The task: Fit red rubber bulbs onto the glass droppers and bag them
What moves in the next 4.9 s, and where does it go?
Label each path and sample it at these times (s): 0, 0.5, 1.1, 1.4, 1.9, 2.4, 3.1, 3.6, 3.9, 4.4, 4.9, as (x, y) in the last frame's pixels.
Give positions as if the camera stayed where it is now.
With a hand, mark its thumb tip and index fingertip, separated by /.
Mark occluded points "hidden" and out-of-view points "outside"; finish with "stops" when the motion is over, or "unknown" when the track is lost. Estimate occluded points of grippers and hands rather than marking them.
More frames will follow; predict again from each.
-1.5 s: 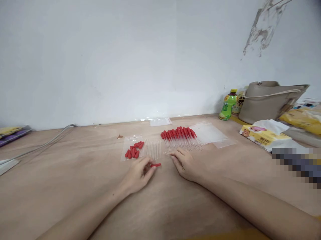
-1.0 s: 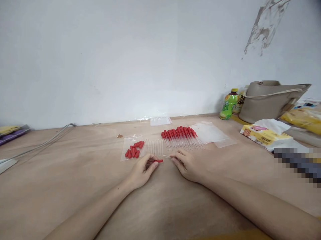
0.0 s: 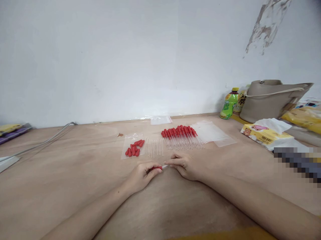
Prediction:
red rubber bulb: (158, 168) (155, 163) (156, 167) (156, 167) (169, 135) (163, 134) stops
glass dropper tube: (167, 165) (168, 161) (168, 165) (168, 166) (176, 143) (168, 144) hidden hidden hidden hidden hidden
red rubber bulb: hidden hidden hidden hidden hidden hidden hidden (138, 145) (139, 145) (153, 161) (153, 165)
glass dropper tube: hidden hidden hidden hidden hidden hidden (161, 147) (175, 151) (173, 151) (169, 157) (166, 164)
left hand: (161, 169)/(163, 170) (159, 165)/(160, 161) (160, 169)/(162, 167) (160, 169)/(162, 167) (156, 165)/(158, 165) (155, 166)/(158, 166) (152, 161)/(153, 162) (144, 141)/(140, 141) (142, 139)/(140, 142) (153, 164)/(154, 164) (157, 166)/(158, 168)
right hand: (173, 165)/(164, 165) (176, 161)/(170, 160) (173, 165)/(169, 167) (171, 165)/(169, 169) (174, 142)/(176, 147) (168, 137)/(170, 140) (163, 145)/(165, 147) (178, 152)/(179, 155) (177, 153)/(177, 155) (175, 160)/(172, 160) (172, 167)/(168, 166)

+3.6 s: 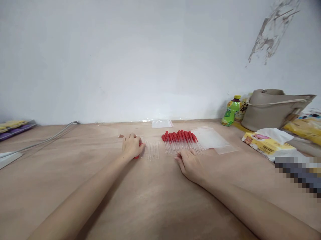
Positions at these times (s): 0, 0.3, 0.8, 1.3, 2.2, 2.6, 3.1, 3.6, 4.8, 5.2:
red rubber bulb: (139, 147) (139, 147) (153, 164) (152, 168) (153, 169) (154, 169) (154, 171) (153, 170) (178, 136) (174, 136)
glass dropper tube: (175, 155) (173, 155) (169, 162) (165, 169) (166, 167) (166, 167) (166, 170) (165, 170) (183, 145) (178, 145)
left hand: (145, 143)/(141, 143) (143, 141)/(141, 144) (153, 167)/(153, 167) (157, 169)/(157, 171) (156, 171)/(157, 169) (156, 172)/(158, 170) (157, 173)/(159, 171) (157, 172)/(159, 170) (155, 173)/(157, 171) (154, 174)/(157, 172)
right hand: (178, 156)/(179, 160) (177, 158)/(177, 159) (175, 164)/(172, 164) (171, 171)/(167, 170) (173, 167)/(171, 168) (173, 167)/(171, 169) (172, 169)/(170, 171) (170, 169)/(171, 174) (182, 141)/(184, 147) (174, 145)/(177, 149)

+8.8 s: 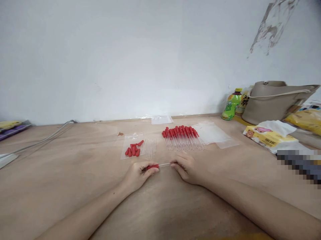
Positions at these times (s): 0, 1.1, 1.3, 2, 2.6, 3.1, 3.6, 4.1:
red rubber bulb: (154, 167) (154, 170) (154, 169) (160, 134) stops
glass dropper tube: (167, 164) (166, 169) (167, 171) (165, 143) (163, 145) hidden hidden hidden
glass dropper tube: hidden hidden hidden hidden hidden hidden (156, 147) (177, 147)
left hand: (158, 169)/(159, 167) (158, 172)/(160, 170) (158, 172)/(159, 167) (154, 169)/(157, 165) (154, 170)/(157, 166) (154, 170)/(158, 166) (153, 167)/(156, 163) (144, 141)/(138, 144)
right hand: (174, 165)/(172, 167) (167, 167)/(170, 176) (168, 171)/(174, 176) (162, 140)/(165, 142) (161, 140)/(166, 141) (157, 142)/(161, 143) (156, 143)/(159, 145) (179, 151)/(175, 146)

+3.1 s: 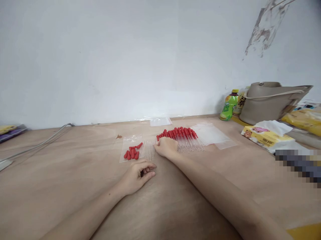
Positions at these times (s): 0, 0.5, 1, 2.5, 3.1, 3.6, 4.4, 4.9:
red rubber bulb: (140, 145) (140, 145) (139, 146) (158, 171) (155, 168) (155, 172) (161, 161) (159, 138)
glass dropper tube: hidden (155, 149) (177, 149) (168, 168) (167, 165) (167, 170) (174, 164) (164, 146)
left hand: (154, 173)/(157, 169) (152, 170)/(156, 165) (143, 144)/(137, 147) (158, 172)/(161, 175) (158, 170)/(159, 167) (159, 174)/(160, 172) (154, 171)/(155, 162) (153, 173)/(156, 176)
right hand: (156, 144)/(160, 145) (155, 146)/(159, 147) (178, 153)/(174, 148) (172, 168)/(168, 168) (172, 165)/(171, 167) (170, 169)/(168, 172) (175, 164)/(175, 168) (163, 141)/(164, 145)

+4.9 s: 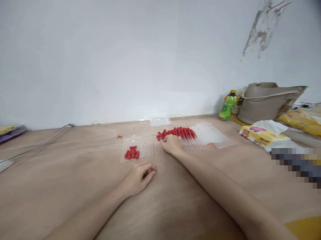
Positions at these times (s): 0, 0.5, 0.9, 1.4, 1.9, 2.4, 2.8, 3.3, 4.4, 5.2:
red rubber bulb: (133, 147) (133, 147) (133, 147) (133, 147) (133, 147) (129, 141) (149, 161) (154, 162) (154, 167) (153, 170)
glass dropper tube: hidden hidden (152, 149) (152, 150) (177, 151) (175, 153) (173, 157) (166, 162) (166, 164) (165, 168)
left hand: (154, 171)/(156, 174) (154, 172)/(156, 174) (154, 172)/(156, 174) (151, 166)/(152, 165) (136, 145)/(138, 144) (135, 139)/(135, 140) (152, 164)/(152, 160) (156, 165)/(157, 163) (157, 169)/(158, 166) (157, 172)/(159, 169)
right hand: (163, 140)/(164, 145) (160, 141)/(165, 143) (154, 145)/(158, 146) (154, 147)/(155, 149) (180, 157)/(174, 151) (179, 158)/(172, 153) (177, 160)/(174, 159) (170, 164)/(166, 164) (170, 166)/(166, 165) (168, 168)/(166, 171)

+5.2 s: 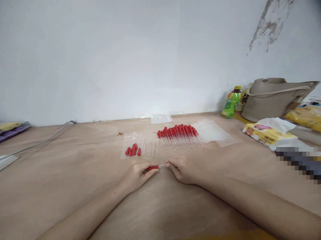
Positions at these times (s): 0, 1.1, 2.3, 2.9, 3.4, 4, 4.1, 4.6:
red rubber bulb: (153, 167) (171, 131) hidden hidden hidden hidden hidden hidden
glass dropper tube: (166, 165) (176, 139) hidden hidden hidden hidden hidden hidden
red rubber bulb: (139, 152) (139, 152) (138, 151) (152, 167) (155, 162) (157, 168) (157, 169) (156, 171)
glass dropper tube: hidden hidden (170, 152) (172, 159) (167, 162) (168, 166) (168, 166) (168, 169)
left hand: (157, 170)/(159, 167) (156, 168)/(158, 167) (140, 152)/(135, 154) (154, 169)/(155, 164) (156, 164)/(157, 165) (159, 170)/(161, 171) (159, 171)/(161, 170) (160, 173)/(163, 172)
right hand: (168, 166)/(166, 169) (175, 133)/(179, 139) (176, 155)/(179, 158) (178, 160)/(175, 160) (173, 165)/(171, 166) (173, 165)/(171, 167) (174, 165)/(171, 167) (172, 168)/(172, 172)

